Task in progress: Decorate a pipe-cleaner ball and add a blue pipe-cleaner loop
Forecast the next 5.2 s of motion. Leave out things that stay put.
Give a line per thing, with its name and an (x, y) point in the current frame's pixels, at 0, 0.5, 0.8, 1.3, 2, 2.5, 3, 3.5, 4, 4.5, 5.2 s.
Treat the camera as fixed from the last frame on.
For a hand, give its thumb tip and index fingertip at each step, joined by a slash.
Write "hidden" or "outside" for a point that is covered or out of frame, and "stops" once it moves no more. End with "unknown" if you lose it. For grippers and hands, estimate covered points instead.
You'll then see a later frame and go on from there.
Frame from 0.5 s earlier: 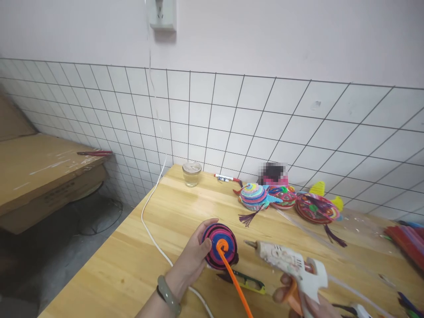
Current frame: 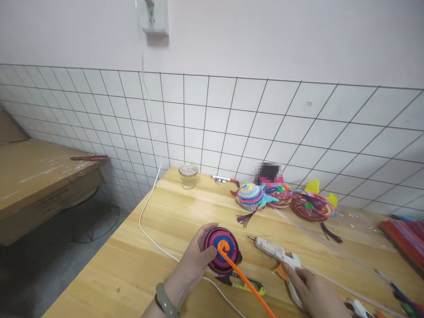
dark striped pipe-cleaner ball: (221, 250) (234, 260) (236, 264) (237, 270) (241, 275) (240, 274) (239, 276) (238, 274) (236, 273) stops
orange pipe cleaner: (248, 283) (268, 290) (280, 295) (326, 300) (302, 249) (303, 248) (309, 256) (298, 249) (285, 247) (285, 242) (279, 244)
left hand: (216, 248)/(217, 227) (236, 261)/(231, 236) (239, 273)/(233, 239) (241, 280)/(236, 246) (245, 284)/(240, 249) (244, 281)/(241, 250) (244, 284)/(241, 249) (243, 282)/(239, 249) (243, 281)/(240, 250) (243, 277)/(234, 238) (242, 278)/(236, 244)
right hand: (283, 268)/(294, 290) (257, 292)/(251, 280) (259, 289)/(254, 288) (259, 287)/(256, 295) (255, 270)/(251, 271) (250, 274)/(247, 271) (247, 271)/(246, 277) (248, 269)/(244, 275) (244, 272)/(241, 274) (246, 267)/(244, 269) (242, 267)/(242, 268)

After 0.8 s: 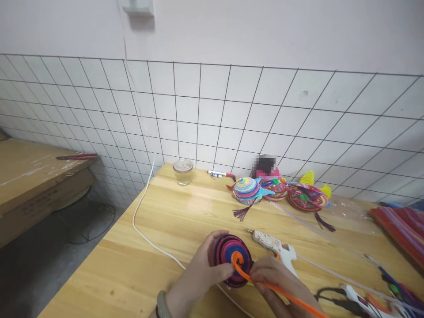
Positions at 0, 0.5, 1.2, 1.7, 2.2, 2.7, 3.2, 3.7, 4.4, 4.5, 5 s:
dark striped pipe-cleaner ball: (233, 261) (234, 267) (238, 271) (237, 271) (236, 272) (235, 270) (233, 269) (235, 267) (231, 267) (232, 267) (221, 253)
orange pipe cleaner: (277, 291) (323, 293) (299, 243) (300, 241) (306, 249) (295, 243) (281, 240) (282, 236) (276, 239) (279, 241) (256, 221)
left hand: (236, 270)/(229, 236) (238, 277)/(232, 242) (241, 281)/(236, 245) (241, 278)/(237, 246) (241, 280)/(238, 245) (240, 278)/(236, 245) (240, 277)/(236, 245) (240, 274)/(230, 234) (239, 274)/(232, 240) (240, 275)/(233, 240) (225, 252)/(219, 228)
right hand: (256, 285)/(251, 285) (256, 283)/(253, 291) (251, 265)/(247, 267) (247, 270)/(244, 267) (243, 267)/(243, 273) (244, 265)/(240, 271) (241, 268)/(238, 269) (243, 263)/(241, 265) (239, 263)/(238, 264) (238, 264)/(239, 266) (253, 258)/(247, 253)

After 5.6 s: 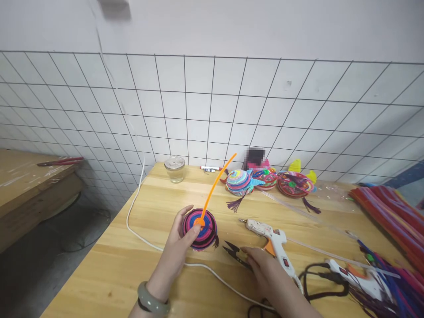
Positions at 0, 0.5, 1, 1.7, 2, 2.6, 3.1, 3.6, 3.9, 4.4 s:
dark striped pipe-cleaner ball: (199, 229) (217, 244) (220, 249) (221, 247) (219, 248) (216, 245) stops
orange pipe cleaner: (215, 185) (243, 201) (243, 215) (247, 206) (240, 205) (238, 213) (234, 209) (230, 206) (232, 204) (239, 209)
black and yellow thread snips: (238, 254) (246, 247) (239, 252) (239, 246) (235, 245) (235, 247) (228, 241) (228, 246) stops
left hand: (198, 223)/(193, 208) (221, 245)/(215, 221) (225, 251)/(219, 227) (202, 228)/(219, 224) (210, 231)/(218, 225) (203, 228)/(207, 219) (212, 228)/(209, 220) (208, 225)/(206, 218) (206, 224)/(206, 218) (204, 224)/(208, 220)
right hand: (252, 259)/(240, 252) (246, 255)/(241, 246) (242, 260)/(238, 250) (244, 256)/(241, 239) (239, 254)/(236, 240) (236, 252)/(231, 240) (230, 249)/(226, 236) (238, 258)/(229, 239) (236, 257)/(227, 241) (233, 254)/(225, 242)

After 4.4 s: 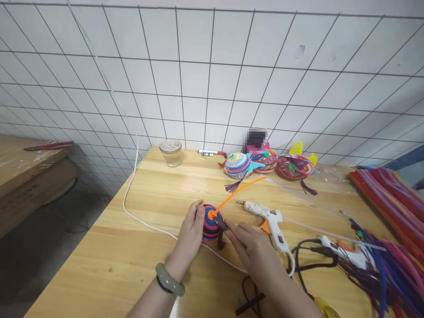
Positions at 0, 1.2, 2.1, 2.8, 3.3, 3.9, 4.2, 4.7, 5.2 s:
left hand: (201, 205)/(205, 201) (202, 205)/(208, 205) (201, 207)/(204, 204) (201, 207)/(205, 207) (185, 198)/(186, 200) (187, 200)/(189, 199) (184, 198)/(187, 196) (189, 201)/(187, 203) (186, 199)/(189, 198)

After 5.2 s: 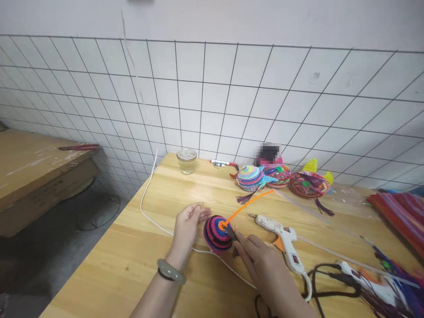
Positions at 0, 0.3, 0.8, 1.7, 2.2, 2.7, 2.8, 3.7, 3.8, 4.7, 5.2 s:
left hand: (203, 205)/(205, 206) (205, 207)/(204, 207) (202, 206)/(201, 207) (202, 206)/(201, 208) (203, 206)/(201, 207) (202, 206)/(202, 205) (203, 205)/(203, 204) (206, 208)/(206, 211) (211, 215)/(212, 212) (218, 234)/(222, 219) (223, 239)/(224, 219)

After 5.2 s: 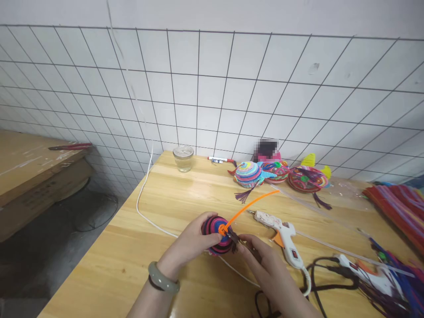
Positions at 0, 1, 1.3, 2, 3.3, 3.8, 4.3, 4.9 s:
dark striped pipe-cleaner ball: (218, 234) (224, 238) (225, 237) (226, 236) (226, 235) (227, 233) stops
orange pipe cleaner: (248, 206) (262, 204) (260, 202) (277, 219) (274, 214) (273, 213) (263, 203) (262, 203)
black and yellow thread snips: (234, 237) (239, 238) (238, 237) (239, 236) (238, 232) (237, 229) (236, 227) (237, 224)
left hand: (221, 238)/(222, 217) (229, 240)/(229, 217) (230, 241)/(230, 217) (235, 242)/(228, 215) (237, 242)/(230, 217) (236, 237)/(229, 217) (235, 235)/(229, 216) (227, 223)/(226, 209)
right hand: (239, 245)/(233, 240) (238, 242)/(244, 245) (239, 241)/(245, 247) (238, 238)/(244, 241) (236, 233)/(243, 237) (236, 231)/(243, 235) (235, 230)/(241, 232) (234, 228)/(241, 232)

